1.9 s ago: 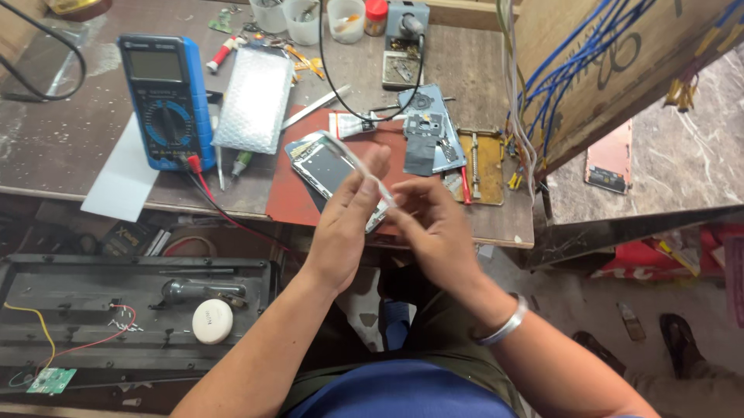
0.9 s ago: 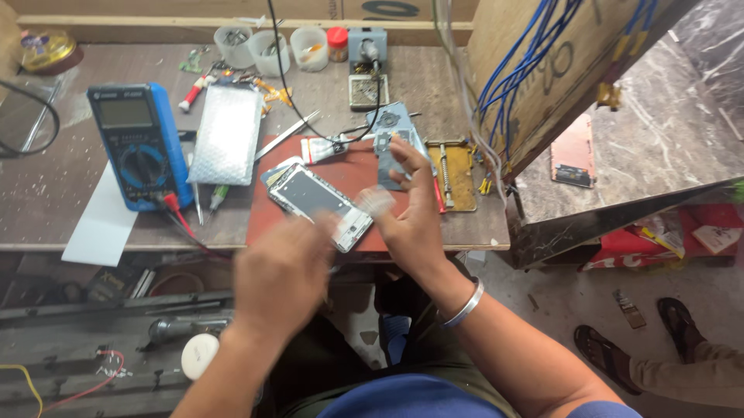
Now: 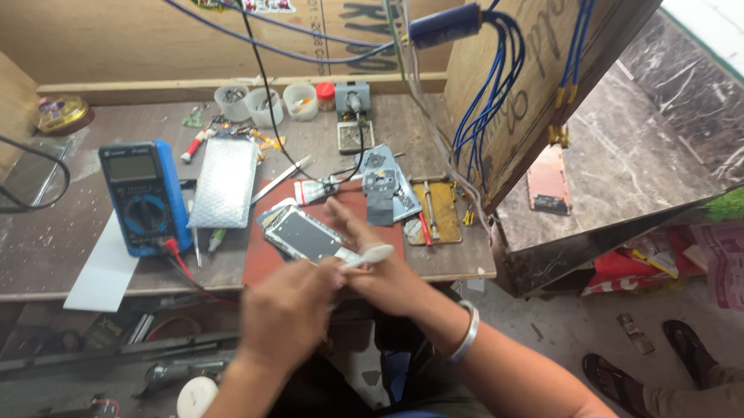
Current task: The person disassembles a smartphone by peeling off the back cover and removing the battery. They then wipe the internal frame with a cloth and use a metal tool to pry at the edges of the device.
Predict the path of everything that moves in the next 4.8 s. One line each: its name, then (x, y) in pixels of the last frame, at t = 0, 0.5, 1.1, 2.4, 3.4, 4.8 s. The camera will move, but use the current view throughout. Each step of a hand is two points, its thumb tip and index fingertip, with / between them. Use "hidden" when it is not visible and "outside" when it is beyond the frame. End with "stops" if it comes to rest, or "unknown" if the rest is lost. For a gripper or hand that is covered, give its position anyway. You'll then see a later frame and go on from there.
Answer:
pink and white toothbrush: (343, 266) (255, 236) (272, 239) (257, 235) (264, 231) (329, 257)
left hand: (327, 269)/(330, 262) (268, 250)/(263, 252) (274, 249)/(265, 267) (267, 240)/(258, 251) (278, 240)/(283, 233) (308, 260)/(314, 241)
right hand: (327, 275)/(327, 203) (321, 286)/(324, 209) (316, 294)/(313, 228) (321, 293)/(313, 227) (339, 297)/(300, 252) (401, 207)/(325, 200)

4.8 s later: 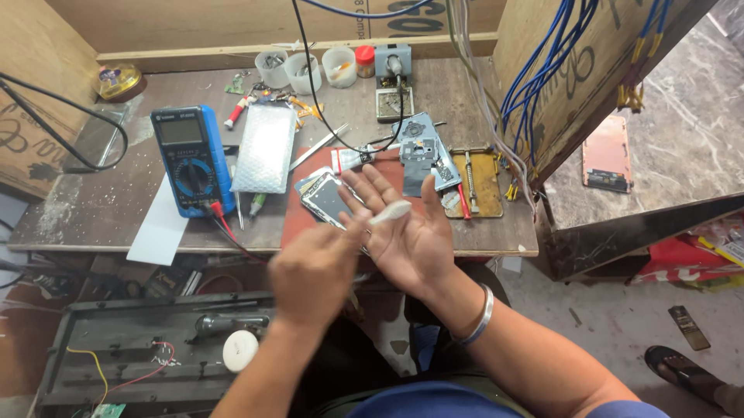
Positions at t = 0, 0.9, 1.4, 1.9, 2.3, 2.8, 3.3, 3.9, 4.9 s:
pink and white toothbrush: (363, 226) (364, 232) (381, 240) (350, 236) (348, 239) (299, 214) (355, 237) (333, 251) (498, 183)
left hand: (342, 228)/(349, 209) (347, 233)/(354, 228) (368, 240)/(375, 220) (345, 257)/(350, 249) (340, 246)/(342, 233) (313, 218)/(310, 208) (338, 235)/(339, 221) (321, 244)/(339, 244) (339, 244)/(334, 231)
right hand: (440, 178)/(361, 169) (449, 175)/(358, 174) (437, 179)/(361, 174) (388, 216)/(397, 225) (388, 212)/(393, 222) (363, 232)/(353, 212) (363, 238)/(347, 204) (370, 286)/(359, 252) (502, 198)/(503, 184)

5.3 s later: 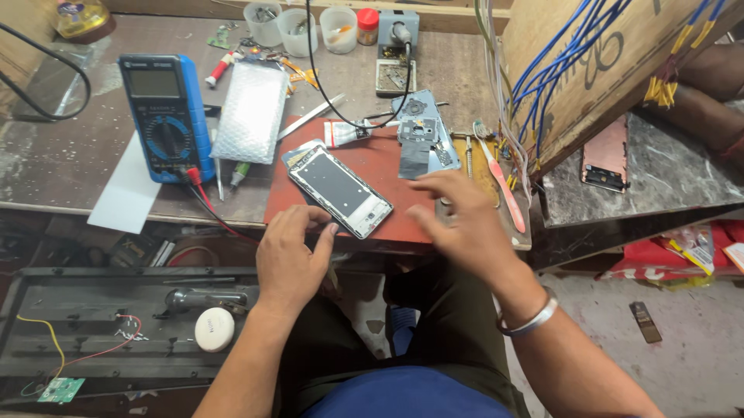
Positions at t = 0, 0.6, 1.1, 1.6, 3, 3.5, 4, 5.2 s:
opened smartphone frame: (341, 192) (327, 188) (329, 189) (348, 163) (339, 171) (340, 170) (335, 164) (273, 171)
black printed card: (300, 156) (300, 156) (300, 156) (300, 156) (300, 156) (300, 156) (300, 156) (328, 183)
left hand: (333, 227)/(322, 221) (327, 232)/(324, 224) (329, 229)/(325, 221) (340, 180)/(324, 151) (349, 174)/(332, 138) (350, 174)/(336, 140) (344, 174)/(326, 133) (271, 178)/(282, 149)
right hand: (416, 215)/(418, 189) (339, 225)/(361, 165) (344, 203)/(353, 174) (359, 186)/(368, 154) (372, 188)/(381, 153) (371, 188)/(371, 159) (378, 184)/(386, 156) (335, 210)/(332, 179)

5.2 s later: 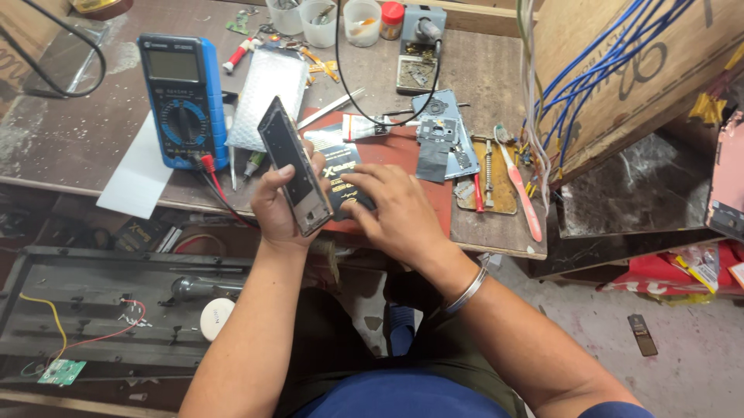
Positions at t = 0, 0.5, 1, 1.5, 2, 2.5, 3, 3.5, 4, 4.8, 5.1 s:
opened smartphone frame: (294, 166) (301, 164) (304, 163) (310, 162) (339, 157) stops
metal tweezers: (329, 109) (316, 115) (322, 105) (371, 103) (478, 176) (457, 207) (454, 211) (452, 213) (448, 221) (454, 212) (455, 208)
left hand: (286, 171)/(298, 141) (295, 160)/(311, 142) (297, 162)/(312, 142) (305, 161)/(314, 138) (343, 160)/(331, 123) (346, 159)/(329, 124) (348, 160)/(332, 129) (347, 163)/(321, 133) (346, 160)/(326, 138) stops
right hand: (348, 208)/(347, 176) (330, 98)/(331, 102) (347, 87)/(344, 88) (404, 91)/(396, 79) (460, 167)/(456, 164) (420, 204)/(428, 197) (417, 206)/(429, 200) (409, 205)/(420, 202) stops

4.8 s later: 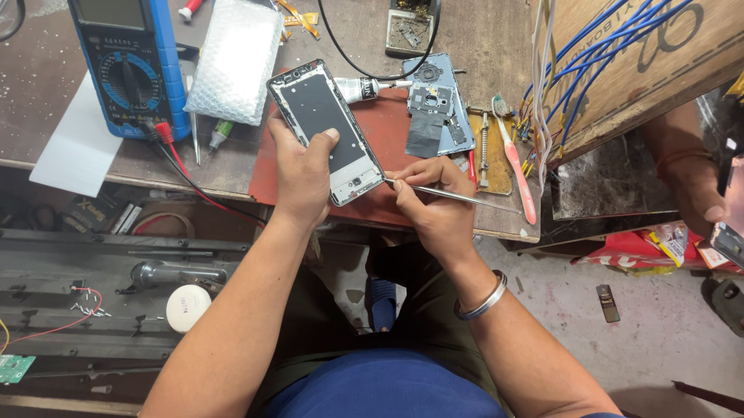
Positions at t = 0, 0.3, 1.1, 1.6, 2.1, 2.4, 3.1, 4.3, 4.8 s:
metal tweezers: (451, 195) (452, 191) (452, 187) (452, 187) (453, 186) (452, 185) (453, 183) (453, 191) (435, 187)

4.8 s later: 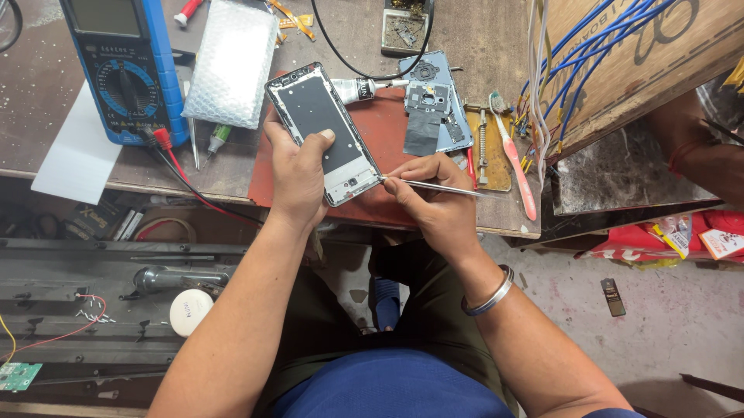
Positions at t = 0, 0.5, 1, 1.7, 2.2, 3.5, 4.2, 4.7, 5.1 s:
metal tweezers: (435, 186) (449, 161) (442, 151) (441, 148) (444, 150) (438, 142) (438, 141) (426, 142) (422, 150)
right hand: (393, 183)/(408, 182) (400, 161)/(416, 164) (398, 173)/(402, 161) (410, 158)/(407, 156) (402, 146)/(415, 152) (407, 157)/(407, 156) (413, 149)/(409, 145) (419, 152)/(416, 146) (416, 142)/(420, 142)

